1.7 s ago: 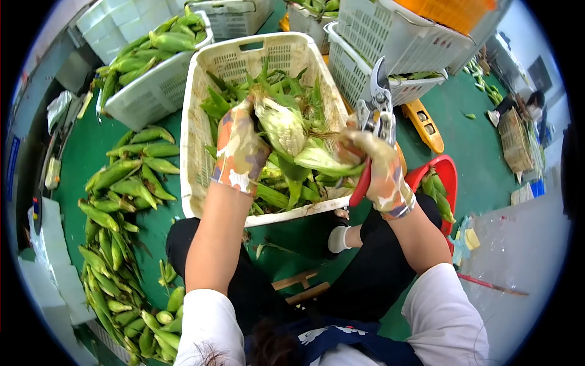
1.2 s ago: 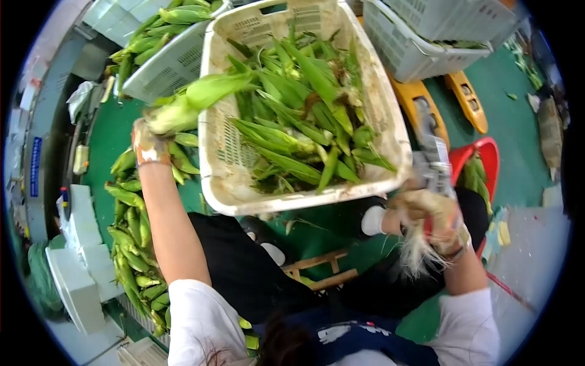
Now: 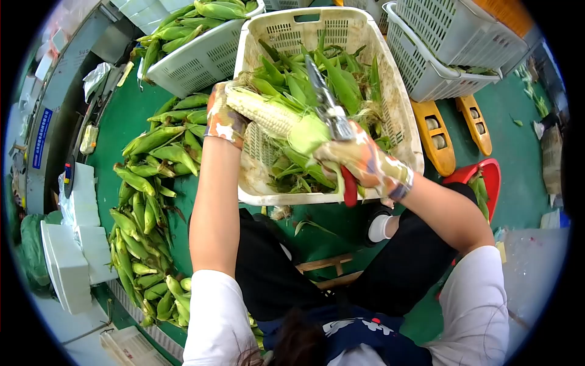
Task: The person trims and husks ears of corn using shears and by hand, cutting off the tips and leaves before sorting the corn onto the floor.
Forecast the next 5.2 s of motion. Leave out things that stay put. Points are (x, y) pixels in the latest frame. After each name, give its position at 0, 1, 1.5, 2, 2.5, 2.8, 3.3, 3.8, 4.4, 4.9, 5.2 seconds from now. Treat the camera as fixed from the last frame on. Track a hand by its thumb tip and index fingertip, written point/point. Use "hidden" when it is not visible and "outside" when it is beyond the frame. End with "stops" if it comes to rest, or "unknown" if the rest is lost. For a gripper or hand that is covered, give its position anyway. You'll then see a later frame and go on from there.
red-handled pruning shears: (336, 124) (389, 148) (382, 147) (372, 111) (401, 99) (346, 96) (373, 86) (401, 77) (399, 97) (409, 116) (406, 122)
ear of corn with peeled-back husk: (279, 121) (321, 117) (312, 118) (323, 105) (304, 97) (310, 89) (318, 67) (331, 73) (339, 75) (351, 104) (355, 105)
left hand: (234, 77)/(245, 76) (250, 74)/(260, 73) (241, 78)/(253, 76) (300, 89)/(282, 66) (284, 67)/(275, 61) (295, 57)/(290, 50) (328, 140)/(306, 77) (345, 137)/(322, 88) (321, 97)/(293, 67) (288, 97)/(307, 95) (280, 107)/(299, 107)
right hand: (317, 152)/(314, 144) (384, 172)/(375, 175) (374, 169)/(367, 174) (356, 107)/(345, 120) (381, 114)/(388, 95) (320, 132)/(341, 77) (343, 93)/(338, 67) (408, 66)/(354, 68) (384, 106)/(356, 83) (361, 123)/(379, 83) (354, 126)/(368, 91)

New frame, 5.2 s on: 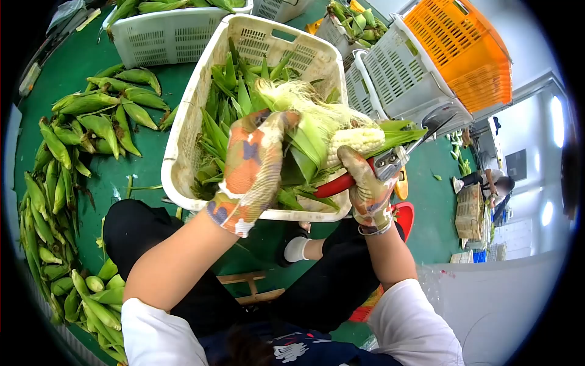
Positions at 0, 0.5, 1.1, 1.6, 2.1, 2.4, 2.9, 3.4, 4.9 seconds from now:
red-handled pruning shears: (388, 160) (393, 172) (454, 198) (421, 225) (426, 190) (358, 162) (291, 148) (381, 109) (419, 93)
ear of corn with peeled-back husk: (324, 133) (326, 143) (447, 163) (403, 237) (398, 238) (395, 238) (390, 238) stops
large green ear of corn: hidden hidden hidden hidden hidden hidden hidden (322, 109) (344, 114)
left hand: (288, 113)/(295, 119) (288, 119)/(295, 120) (471, 200)/(487, 195) (214, 125)/(204, 102) (97, 189)/(92, 190) (109, 153)/(105, 158) (130, 128)/(125, 123) (255, 209)/(248, 178) (324, 144)/(319, 92)
right hand: (345, 152)/(361, 127) (354, 165)/(368, 137) (446, 205)/(453, 173) (415, 228)/(422, 229) (417, 187)/(421, 180) (341, 150)/(352, 136) (271, 167)/(297, 148) (373, 94)/(379, 94) (406, 95)/(410, 75)

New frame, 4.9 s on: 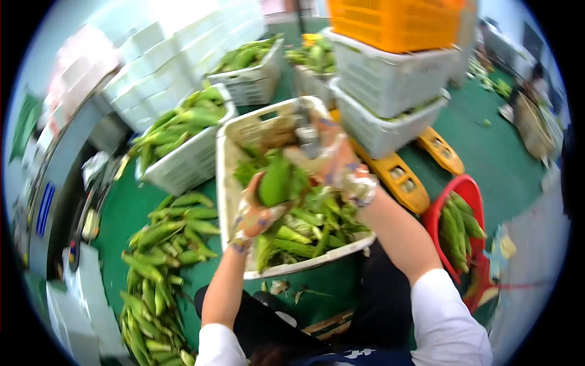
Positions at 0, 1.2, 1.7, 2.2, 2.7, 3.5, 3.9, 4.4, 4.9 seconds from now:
red-handled pruning shears: (306, 135) (289, 148) (310, 154) (273, 163) (316, 154) (307, 213) (291, 236) (304, 229) (302, 209)
large green ear of corn: (274, 188) (276, 201) (255, 205) (260, 218) (265, 217) (244, 265) (248, 266) (267, 271) (253, 270)
left hand: (285, 208)/(268, 175) (251, 153)/(247, 143) (226, 158)/(235, 155) (251, 176)/(244, 171) (242, 184)/(239, 176) (239, 227)/(237, 215) (246, 222)/(239, 211) (267, 226)/(269, 221) (246, 228)/(252, 218)
right hand: (287, 154)/(294, 127) (281, 157)/(284, 143) (297, 165)/(293, 167) (266, 187)/(273, 148) (289, 175)/(295, 157) (304, 230)/(307, 199) (292, 255)/(295, 225) (305, 250)/(291, 225) (297, 228)/(298, 225)

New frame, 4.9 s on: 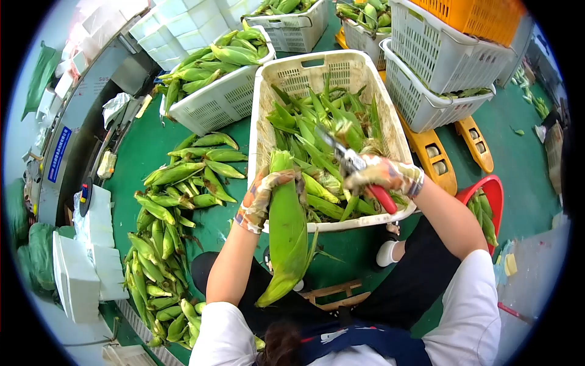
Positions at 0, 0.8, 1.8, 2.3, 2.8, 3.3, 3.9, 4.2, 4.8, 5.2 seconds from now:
red-handled pruning shears: (355, 167) (344, 201) (309, 164) (330, 171) (305, 157) (339, 151) (298, 203) (303, 223) (313, 292) (262, 327)
large green ear of corn: (287, 229) (265, 161) (272, 121) (255, 136) (258, 153) (273, 148) (230, 196) (234, 211) (250, 247) (250, 283)
left hand: (288, 179)/(295, 168) (204, 131)/(213, 130) (214, 148)/(226, 135) (186, 148)/(195, 146) (202, 136)/(207, 136) (214, 148)/(222, 147) (158, 202)/(170, 190) (161, 237)/(167, 222) (163, 242)/(177, 241) (201, 279)/(212, 276)
right hand: (346, 188)/(345, 184) (332, 227)/(337, 203) (292, 179)/(317, 145) (334, 183)/(339, 171) (321, 173)/(327, 154) (305, 166)/(324, 139) (272, 231)/(280, 190) (270, 236)/(279, 210) (296, 304)/(282, 286) (266, 334)/(251, 321)

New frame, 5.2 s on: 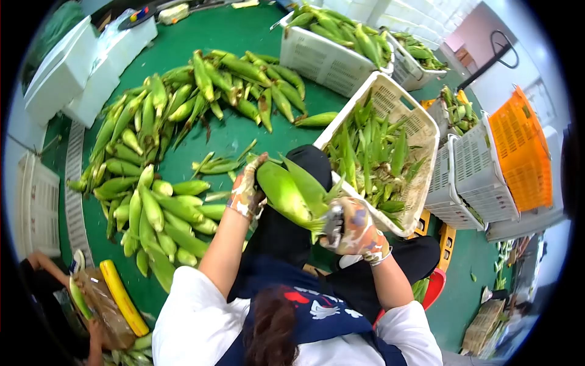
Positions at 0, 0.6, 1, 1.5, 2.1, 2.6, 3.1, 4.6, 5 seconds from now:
red-handled pruning shears: (335, 222) (422, 182) (383, 216) (391, 213) (373, 202) (378, 200) (371, 203) (375, 209) (364, 195)
large green ear of corn: (288, 192) (186, 214) (135, 214) (136, 232) (136, 232) (136, 232) hidden hidden hidden
trimmed green ear of corn: hidden hidden (221, 212) (221, 212) (221, 212) (186, 208) (194, 204) hidden hidden
left hand: (261, 154)/(266, 160) (144, 207)/(143, 207) (118, 212)/(109, 210) (167, 183)/(162, 179) (200, 214)/(196, 211) (208, 245)/(204, 243) (215, 241)/(208, 232) (195, 247)/(189, 244) (184, 243)/(179, 242)
right hand: (324, 233)/(333, 211) (410, 184)/(424, 171) (377, 207)/(386, 202) (380, 217)/(390, 212) (361, 210)/(378, 200) (373, 211)/(382, 200) (362, 218)/(374, 203) (371, 223)/(385, 205) (358, 204)/(375, 186)

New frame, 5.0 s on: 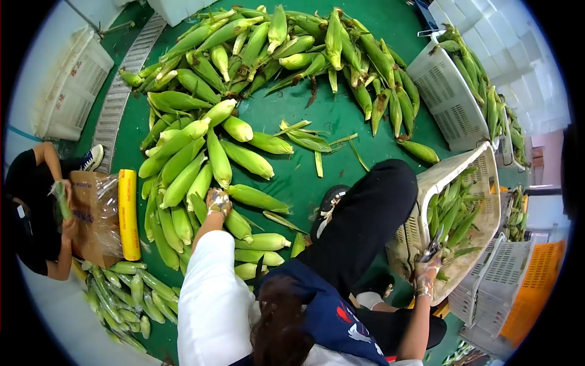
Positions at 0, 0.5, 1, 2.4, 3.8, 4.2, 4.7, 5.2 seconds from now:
red-handled pruning shears: (430, 253) (429, 226) (429, 230) (436, 243) (439, 241) (436, 246) stops
plump light-green ear of corn: (419, 151) (419, 151) (419, 151) (419, 151) (408, 136) (353, 119) (307, 84) (307, 84)
green ear of corn with pointed stalk: hidden (411, 91) (411, 91) (393, 120) hidden hidden hidden hidden
left hand: (229, 201)/(224, 196) (289, 233)/(285, 232) (396, 113)/(396, 105) (405, 109)/(401, 111) (413, 136)/(406, 142) (354, 126)/(345, 108) (390, 108)/(390, 93) (379, 105)/(380, 92)
right hand: (420, 258)/(441, 252) (430, 227)/(431, 227) (418, 227)/(428, 224) (426, 237)/(431, 243) (425, 236)/(434, 237) (422, 239)/(431, 240) stops

